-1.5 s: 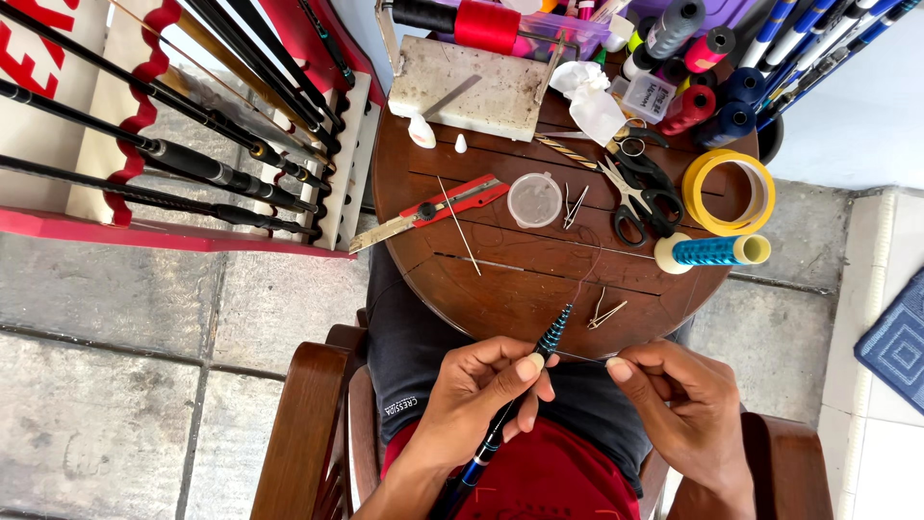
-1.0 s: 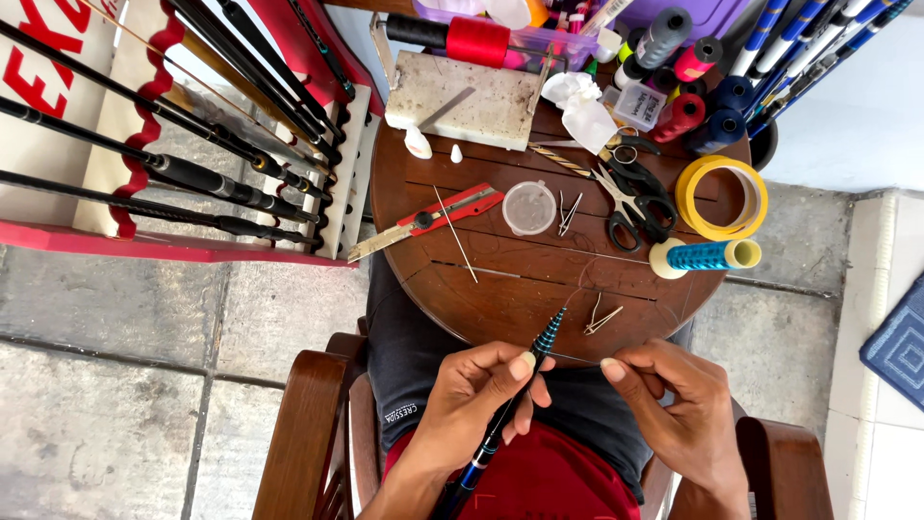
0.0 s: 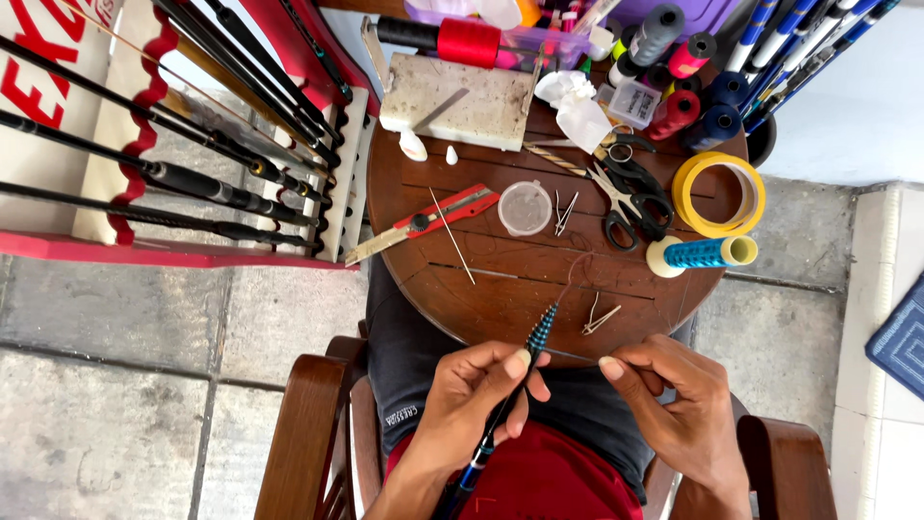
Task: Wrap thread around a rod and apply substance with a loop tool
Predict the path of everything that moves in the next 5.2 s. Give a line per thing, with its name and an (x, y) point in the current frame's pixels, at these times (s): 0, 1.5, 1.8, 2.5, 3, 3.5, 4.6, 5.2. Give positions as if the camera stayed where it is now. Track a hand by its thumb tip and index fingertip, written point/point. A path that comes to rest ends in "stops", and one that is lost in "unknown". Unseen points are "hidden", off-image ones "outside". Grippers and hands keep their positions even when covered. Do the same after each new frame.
black and blue telescopic fishing rod: (501, 413) (502, 419) (507, 424) (511, 424) (513, 426) (521, 412) (506, 421) (486, 418)
thin blue thread strand: (575, 355) (578, 367) (577, 371) (578, 370) (579, 371) (580, 376) (577, 369) (549, 353)
left hand: (526, 363)/(548, 362) (537, 376)/(530, 372) (529, 371)/(556, 370) (540, 375)/(557, 377) (551, 382)/(557, 378) (572, 390)/(571, 378) (567, 364)/(560, 375) (547, 358)/(542, 370)
right hand: (606, 363)/(614, 378) (608, 382)/(614, 388) (604, 381)/(608, 387) (600, 379)/(604, 385) (596, 379)/(602, 385) (594, 380)/(597, 386) (584, 378)/(589, 384) (569, 367)/(550, 347)

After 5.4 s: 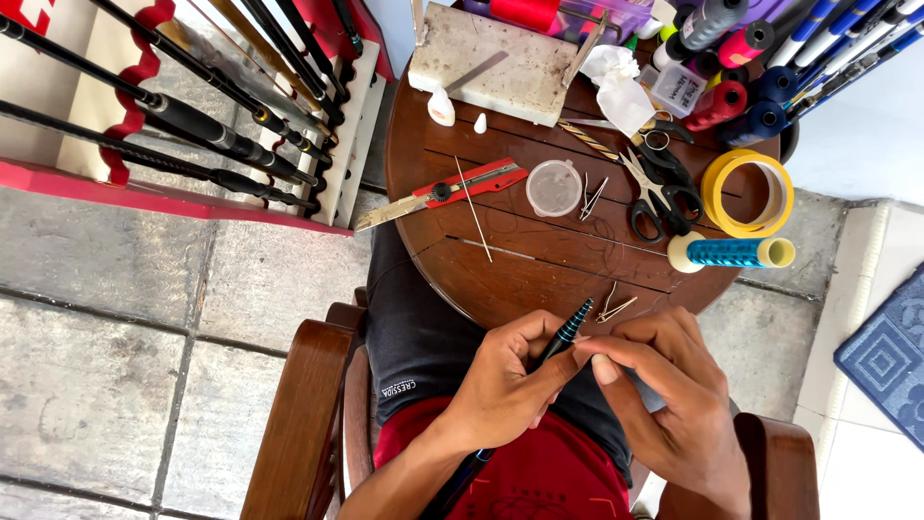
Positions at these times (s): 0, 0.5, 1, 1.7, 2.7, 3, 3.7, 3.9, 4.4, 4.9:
black and blue telescopic fishing rod: (517, 403) (515, 403) (511, 401) (489, 397) (502, 389) (510, 388) (514, 386) (514, 388) (514, 392) (515, 397)
thin pale applicator stick: (474, 209) (474, 209) (474, 209) (474, 209) (523, 213) (600, 207) (590, 217) (589, 218) (667, 240) (639, 391)
thin blue thread strand: (582, 342) (577, 342) (568, 339) hidden hidden hidden hidden hidden (603, 328) (605, 334)
left hand: (589, 350)/(578, 362) (586, 347)/(581, 360) (579, 346)/(572, 357) (552, 339)/(540, 355) (568, 335)/(558, 349) (575, 335)/(565, 348) (579, 333)/(569, 346) (579, 334)/(571, 345) (576, 341)/(569, 349) (578, 350)/(572, 356)
right hand: (601, 359)/(580, 341) (598, 361)/(576, 339) (589, 360)/(568, 335) (489, 226)/(476, 222) (535, 250)/(534, 234) (613, 224)/(612, 230) (599, 223)/(602, 229) (599, 222)/(604, 232) (688, 262)/(687, 265) (648, 401)/(662, 397)

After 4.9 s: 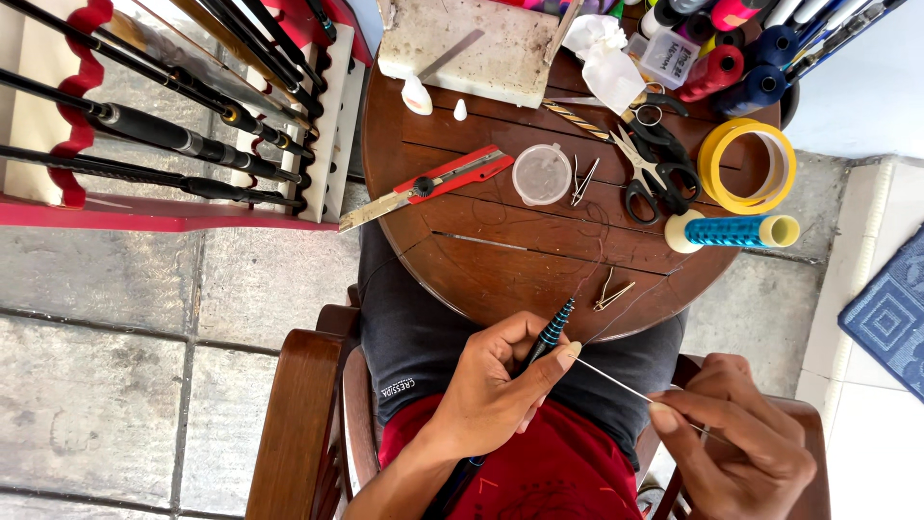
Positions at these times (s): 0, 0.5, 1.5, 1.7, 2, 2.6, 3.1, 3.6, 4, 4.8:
black and blue telescopic fishing rod: (507, 404) (507, 406) (507, 410) (504, 410) (494, 397) (504, 381) (502, 382) (513, 392) (528, 398) (542, 407)
thin pale applicator stick: (635, 393) (615, 383) (619, 385) (621, 388) (664, 263) (579, 203) (580, 203) (730, 270) (710, 368) (663, 395)
thin blue thread strand: (598, 332) hidden hidden hidden (575, 326) hidden hidden hidden hidden hidden
left hand: (569, 351)/(564, 358) (571, 351)/(563, 361) (570, 354)/(562, 364) (570, 355)/(561, 362) (552, 335)/(547, 344) (566, 316)/(558, 329) (565, 317)/(557, 327) (567, 340)/(559, 353) (579, 366)/(575, 355) (597, 382)/(575, 353)
right hand: (645, 401)/(660, 397) (629, 391)/(636, 386) (634, 396)/(641, 390) (639, 398)/(647, 390) (689, 286)/(691, 307) (593, 209)/(596, 217) (593, 209)/(597, 217) (752, 291)/(749, 304) (733, 387)/(731, 384) (677, 409)/(684, 403)

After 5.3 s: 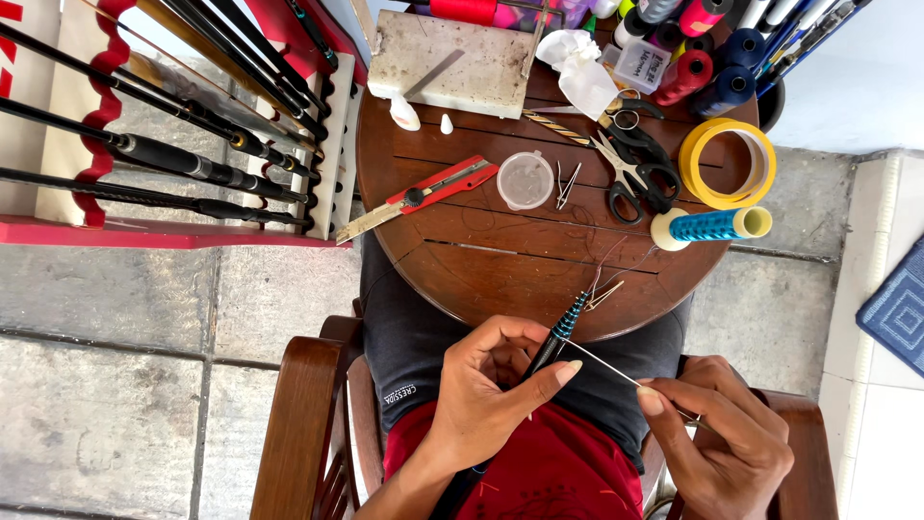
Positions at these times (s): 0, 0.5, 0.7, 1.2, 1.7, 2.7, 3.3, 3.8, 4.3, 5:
black and blue telescopic fishing rod: (518, 396) (520, 396) (512, 393) (510, 380) (496, 373) (530, 384) (536, 395) stops
thin pale applicator stick: (625, 376) (629, 375) (645, 358) (458, 222) (448, 205) stops
gold nail clipper: (599, 293) (599, 293) (599, 293) (599, 293) (599, 293) (664, 341) (680, 382) stops
left hand: (571, 371)/(547, 343) (562, 365)/(558, 347) (548, 353)/(551, 339) (551, 326)/(559, 323) (532, 312)/(547, 309) (584, 328)/(587, 286) (603, 343)/(595, 317) (607, 348)/(601, 306) (604, 351)/(598, 351) (609, 349)/(604, 315)
right hand: (639, 386)/(647, 384) (641, 386)/(650, 385) (658, 376)/(667, 374) (454, 242)/(472, 255) (500, 277)/(512, 280) (658, 346)/(656, 354) (700, 393)/(678, 387) (703, 405)/(673, 392) (703, 407)/(672, 391) (714, 404)/(717, 376)

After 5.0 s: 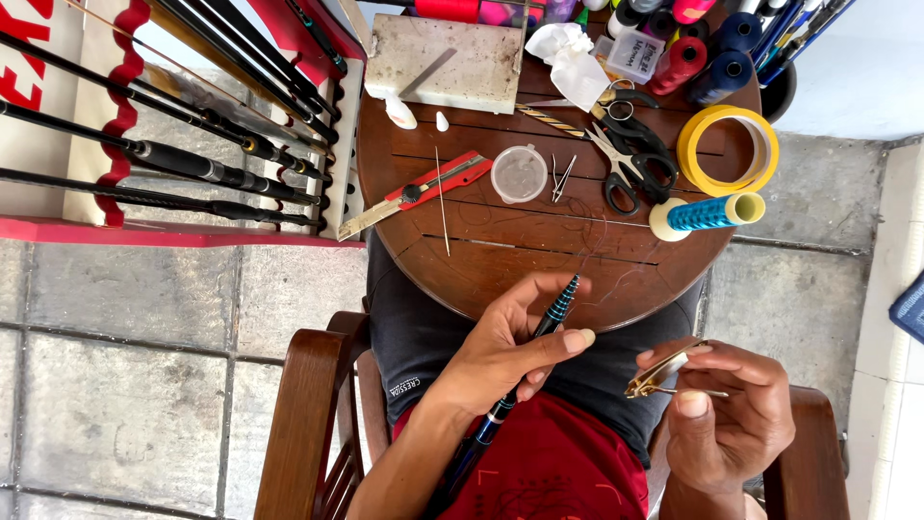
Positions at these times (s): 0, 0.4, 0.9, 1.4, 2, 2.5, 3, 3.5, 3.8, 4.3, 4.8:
black and blue telescopic fishing rod: (515, 383) (516, 385) (517, 387) (515, 387) (517, 389) (522, 392) (520, 392) (520, 393) (519, 391) (465, 368) (464, 371)
gold nail clipper: (660, 370) (656, 369) (645, 341) (652, 348) (658, 356) (614, 354) (602, 351) (602, 352) (598, 349) (582, 300) (572, 293)
thin blue thread strand: hidden (609, 301) (603, 301) (606, 306) (616, 313) (627, 302) (628, 302) (627, 303) (626, 304) (556, 285) hidden
left hand: (586, 334)/(585, 302) (589, 337)/(598, 332) (589, 344)/(591, 336) (587, 340)/(586, 338) (586, 342)/(589, 344) (593, 361)/(594, 361) (592, 363)/(592, 363) (591, 365)/(591, 362) (591, 363)/(593, 361) (521, 304)/(527, 295) (520, 307)/(527, 295)
right hand: (692, 389)/(698, 361) (684, 391)/(700, 361) (649, 373)/(700, 334) (659, 382)/(708, 341) (666, 392)/(717, 349) (610, 384)/(657, 358) (604, 385)/(653, 359) (607, 382)/(650, 359) (606, 380)/(647, 358) (577, 279)/(597, 269) (550, 310)/(552, 283)

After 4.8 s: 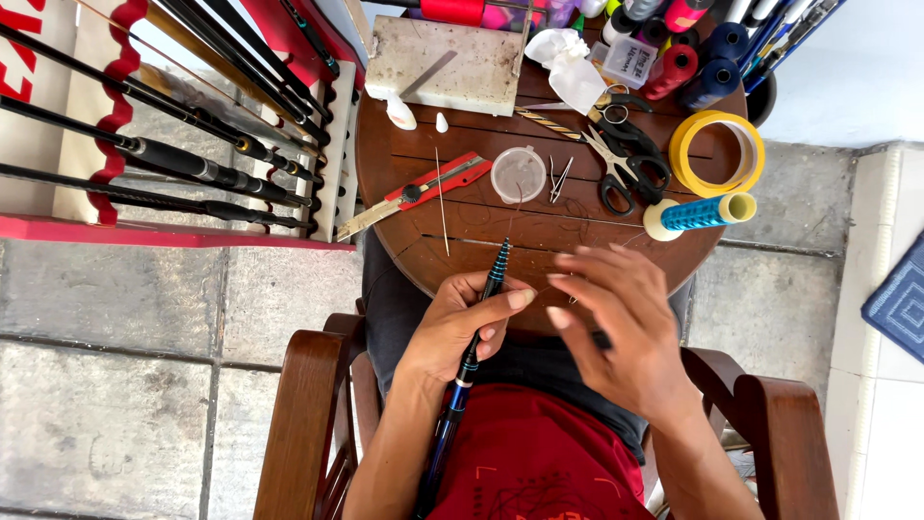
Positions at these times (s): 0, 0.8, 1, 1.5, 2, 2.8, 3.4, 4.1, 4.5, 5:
black and blue telescopic fishing rod: (468, 367) (460, 362) (454, 361) (462, 378) (521, 334) (522, 337) (514, 336) (516, 342) stops
left hand: (523, 303)/(529, 292) (497, 295)/(495, 265) (486, 297)/(484, 279) (466, 273)/(494, 298) (500, 271)/(531, 280) (556, 299)/(536, 286) (548, 293)/(530, 252) (550, 306)/(532, 264) (553, 314)/(547, 273) (553, 316)/(551, 278)
right hand: (555, 304)/(558, 278) (771, 166)/(764, 164) unknown

